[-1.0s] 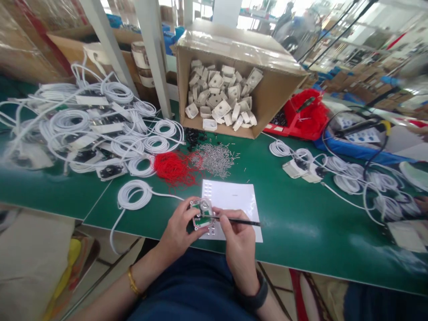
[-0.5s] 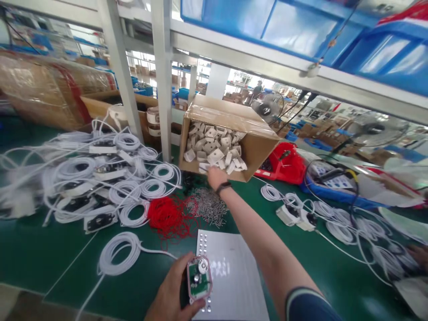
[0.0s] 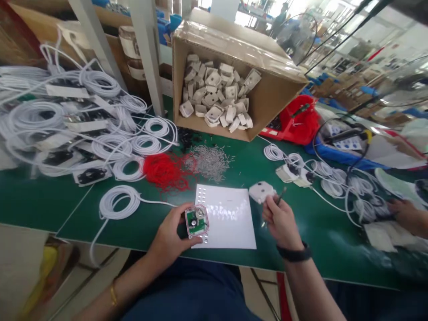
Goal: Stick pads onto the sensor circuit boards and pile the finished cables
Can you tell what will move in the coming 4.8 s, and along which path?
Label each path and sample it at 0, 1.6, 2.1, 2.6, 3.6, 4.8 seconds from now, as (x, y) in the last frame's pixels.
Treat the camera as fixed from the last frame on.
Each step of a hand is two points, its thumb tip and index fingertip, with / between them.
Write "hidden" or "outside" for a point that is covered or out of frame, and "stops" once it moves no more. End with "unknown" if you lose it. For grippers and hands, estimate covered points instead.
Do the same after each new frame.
sensor unit with coiled white cable: (196, 221) (193, 211) (194, 213) (198, 208) (201, 213) (200, 214)
white plastic sensor cover: (261, 192) hidden (200, 208) (203, 204) (203, 220) (202, 222)
black tweezers: (276, 204) hidden (217, 213) hidden hidden (219, 196)
left hand: (199, 236)/(192, 206) (203, 229)/(195, 199) (195, 199)/(196, 204) (194, 204)/(198, 195) (215, 159)/(214, 162) (187, 203)/(182, 203)

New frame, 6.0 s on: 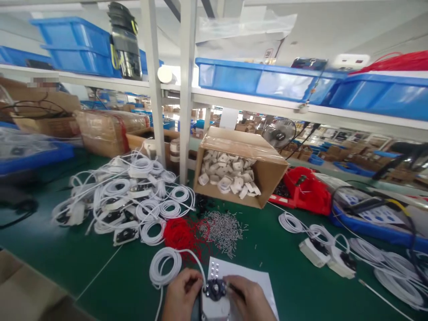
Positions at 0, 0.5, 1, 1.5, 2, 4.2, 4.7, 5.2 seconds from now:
sensor unit with coiled white cable: (215, 299) (215, 296) (216, 298) (215, 296) (215, 296) hidden (302, 251) (302, 251)
white plastic sensor cover: (216, 311) (214, 308) (215, 309) (216, 307) (216, 307) hidden (299, 256) (299, 256)
black tweezers: (235, 291) (225, 306) (225, 311) (248, 280) (250, 304) hidden hidden (258, 274)
left hand: (201, 280)/(203, 284) (200, 276)/(200, 279) (202, 276)/(204, 282) (199, 288)/(204, 288) (200, 317)/(202, 317) (229, 255)/(232, 244) (130, 142)/(127, 145) (26, 20)/(78, 19)
right hand: (230, 298)/(219, 287) (225, 319)/(221, 280) (221, 320)/(221, 280) (252, 288)/(249, 288) (237, 307)/(234, 305) unknown

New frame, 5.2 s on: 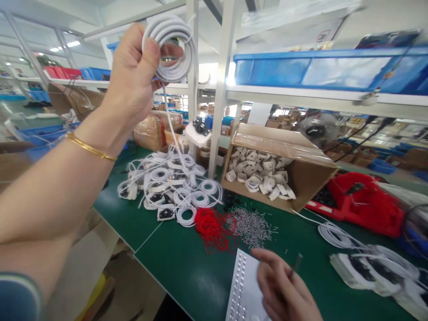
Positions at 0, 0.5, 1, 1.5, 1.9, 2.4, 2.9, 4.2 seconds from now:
black tweezers: (295, 267) (266, 278) (264, 292) (262, 302) (261, 309) (258, 257) (255, 222) (272, 270)
sensor unit with coiled white cable: (199, 133) outside (249, 305) (249, 306) (251, 311) (250, 308) (251, 309) (246, 295)
thin red sealing ring: hidden hidden hidden hidden hidden (235, 226) (245, 232) (249, 286)
left hand: (136, 51)/(157, 42) (175, 202)/(179, 196) (212, 302)/(218, 256) outside/(247, 284) outside/(256, 288) outside/(259, 295) outside/(252, 283) outside/(252, 279)
right hand: (268, 243)/(244, 237) (278, 299)/(242, 289) (241, 318)/(243, 286) (250, 291)/(257, 296) (260, 305)/(255, 306) (243, 236)/(243, 237) (250, 228)/(250, 232) (255, 280)/(260, 283)

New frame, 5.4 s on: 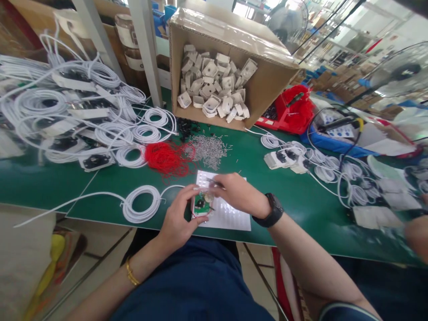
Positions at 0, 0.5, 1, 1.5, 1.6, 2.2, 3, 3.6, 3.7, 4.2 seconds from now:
black tweezers: (216, 184) (215, 204) (216, 205) (219, 199) (220, 199) (224, 203) (235, 134) (218, 202) (217, 209) hidden
sensor unit with coiled white cable: (202, 204) (198, 206) (200, 208) (202, 200) (203, 200) (207, 201) (208, 199) (209, 199) (208, 202) (209, 204)
left hand: (205, 215)/(199, 193) (191, 194)/(196, 189) (197, 195)/(196, 193) (195, 203)/(197, 183) (197, 209)/(198, 182) (200, 211)/(201, 183) (204, 208)/(204, 181) (212, 208)/(214, 186) (208, 207)/(215, 186) (209, 206)/(215, 188)
right hand: (211, 189)/(214, 195) (207, 206)/(202, 206) (208, 208)/(201, 207) (208, 203)/(202, 200) (208, 204)/(203, 199) (218, 204)/(215, 197) (223, 141)/(224, 141) (220, 202)/(208, 197) (219, 202)/(204, 197) (211, 201)/(206, 199)

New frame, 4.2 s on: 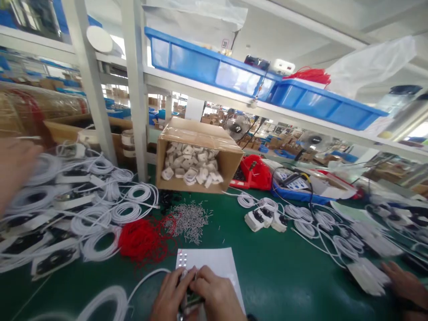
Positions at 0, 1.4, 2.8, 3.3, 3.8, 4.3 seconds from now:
black tweezers: hidden (224, 302) (235, 298) (217, 285) (219, 287) (216, 285)
sensor unit with coiled white cable: (191, 299) outside (182, 292) stops
thin red sealing ring: hidden outside (183, 291) stops
left hand: (191, 303)/(196, 269) outside/(182, 289) (188, 313)/(178, 270) stops
right hand: (192, 291)/(187, 290) (209, 298)/(209, 310) (222, 293)/(222, 294) (207, 280)/(208, 284) stops

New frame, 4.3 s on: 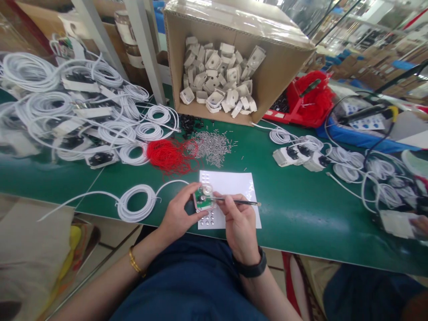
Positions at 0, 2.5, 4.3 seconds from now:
black tweezers: (235, 201) (246, 184) (229, 198)
white plastic sensor cover: hidden (250, 209) (214, 192)
left hand: (206, 210)/(201, 186) (205, 206)/(211, 189) (211, 205)/(207, 180)
right hand: (227, 196)/(227, 199) (244, 186)/(250, 197) (213, 201)/(216, 186)

